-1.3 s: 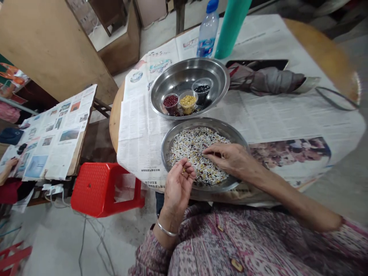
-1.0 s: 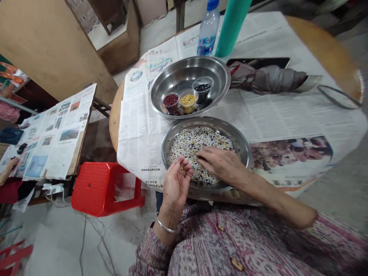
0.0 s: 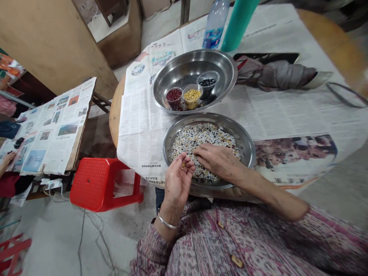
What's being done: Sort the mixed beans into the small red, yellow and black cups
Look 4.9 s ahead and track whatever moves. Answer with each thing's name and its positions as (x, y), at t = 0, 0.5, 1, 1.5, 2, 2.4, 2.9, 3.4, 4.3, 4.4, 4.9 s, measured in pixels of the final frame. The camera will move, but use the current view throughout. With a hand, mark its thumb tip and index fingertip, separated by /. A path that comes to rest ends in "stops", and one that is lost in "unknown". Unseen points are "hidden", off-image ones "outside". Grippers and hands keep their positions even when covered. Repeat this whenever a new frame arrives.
handful of yellow beans: (184, 166) (184, 167) (188, 164) (187, 164) (186, 166) (185, 165) (183, 170) (183, 169) (184, 168) (185, 168) (193, 169)
left hand: (181, 158)/(185, 154) (182, 158)/(185, 155) (184, 157)/(190, 153) (183, 157)/(190, 153) (181, 159)/(188, 154) (181, 159)/(186, 154) (189, 163)/(185, 155) (183, 161)/(184, 156) (182, 160)/(185, 154) (183, 160)/(186, 154) (188, 159)/(196, 156)
right hand: (198, 155)/(196, 158) (207, 149)/(202, 150) (205, 154)/(203, 155) (208, 158)/(208, 161) (206, 160)/(204, 164) (208, 157)/(202, 158) (186, 113)/(183, 116) (205, 146)/(205, 149) (205, 163)/(202, 167) (207, 160)/(202, 163) (203, 155)/(195, 153)

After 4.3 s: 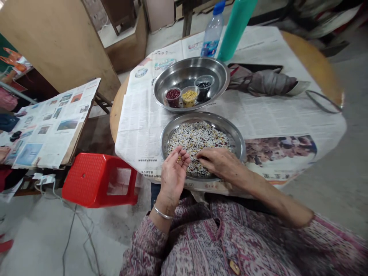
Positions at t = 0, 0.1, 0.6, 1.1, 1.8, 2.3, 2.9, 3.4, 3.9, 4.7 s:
handful of yellow beans: (179, 160) (180, 160) (187, 161) (178, 165) (178, 164) (181, 161) (179, 162) stops
left hand: (178, 152)/(180, 147) (178, 152)/(181, 147) (183, 152)/(191, 148) (179, 158)/(178, 152) stops
right hand: (200, 158)/(196, 162) (201, 155)/(196, 158) (197, 147)/(190, 146) (200, 166)/(201, 171) (197, 167)/(199, 171) (198, 160)/(199, 163) (186, 100)/(186, 105) (179, 107)/(175, 108) (198, 165)/(196, 168) (200, 157)/(197, 160)

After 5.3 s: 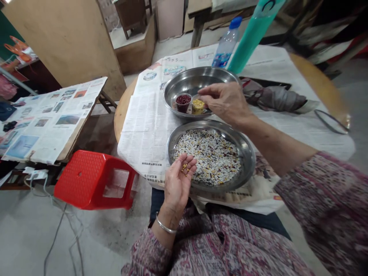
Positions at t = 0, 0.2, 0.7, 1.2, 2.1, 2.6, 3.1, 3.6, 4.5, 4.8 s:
right hand: (198, 97)/(195, 95) (211, 126)/(207, 127) (211, 155)/(207, 158) (210, 156)/(208, 160) (202, 148)/(198, 150) (203, 149)/(197, 152) (202, 151)/(198, 153) (206, 150)/(200, 149) (209, 152)/(205, 154) (204, 152)/(201, 155)

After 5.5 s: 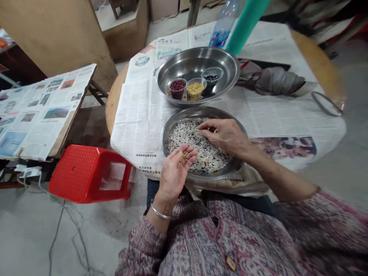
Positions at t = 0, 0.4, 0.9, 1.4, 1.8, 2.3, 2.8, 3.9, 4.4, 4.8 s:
handful of yellow beans: (183, 158) (185, 157) (185, 156) (185, 155) (184, 156) (183, 156) (183, 157) (188, 157) (193, 157) (188, 158)
left hand: (182, 150)/(188, 146) (184, 151)/(188, 146) (183, 150)/(187, 145) (182, 150)/(186, 145) (182, 150)/(186, 145) (182, 149)/(187, 144) (181, 149)/(186, 146) (187, 148)/(193, 145) (190, 149)/(196, 145) (185, 149)/(191, 145)
right hand: (200, 131)/(196, 132) (196, 132)/(193, 135) (197, 132)/(195, 135) (189, 131)/(184, 134) (189, 130)/(187, 134) (195, 138)/(194, 139) unknown

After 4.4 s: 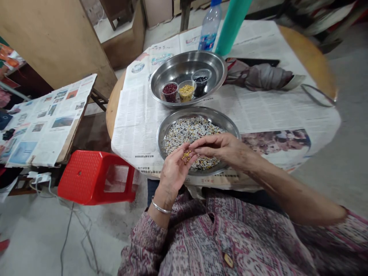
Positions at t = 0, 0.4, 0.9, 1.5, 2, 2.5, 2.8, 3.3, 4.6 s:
right hand: (193, 149)/(188, 148) (205, 160)/(203, 163) (201, 161)/(200, 166) (198, 147)/(197, 147) (198, 145)/(198, 145) (187, 150)/(180, 151) (197, 152)/(195, 155) (194, 158)/(193, 162) (204, 143)/(202, 145)

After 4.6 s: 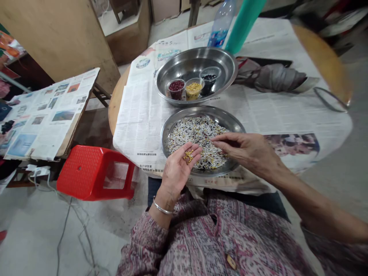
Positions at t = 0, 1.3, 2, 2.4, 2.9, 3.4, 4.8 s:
handful of yellow beans: (188, 156) (188, 157) (184, 147) (190, 76) (197, 81) hidden hidden
left hand: (185, 146)/(192, 144) (185, 148)/(192, 144) (183, 133)/(186, 134) (183, 66)/(195, 66) (185, 56)/(203, 62) (205, 56)/(213, 68) (185, 151)/(192, 150)
right hand: (211, 143)/(208, 144) (194, 155)/(194, 157) (216, 153)/(213, 148) (216, 155)/(212, 149) (217, 154)/(214, 148) (218, 153)/(213, 149) (225, 152)/(222, 147)

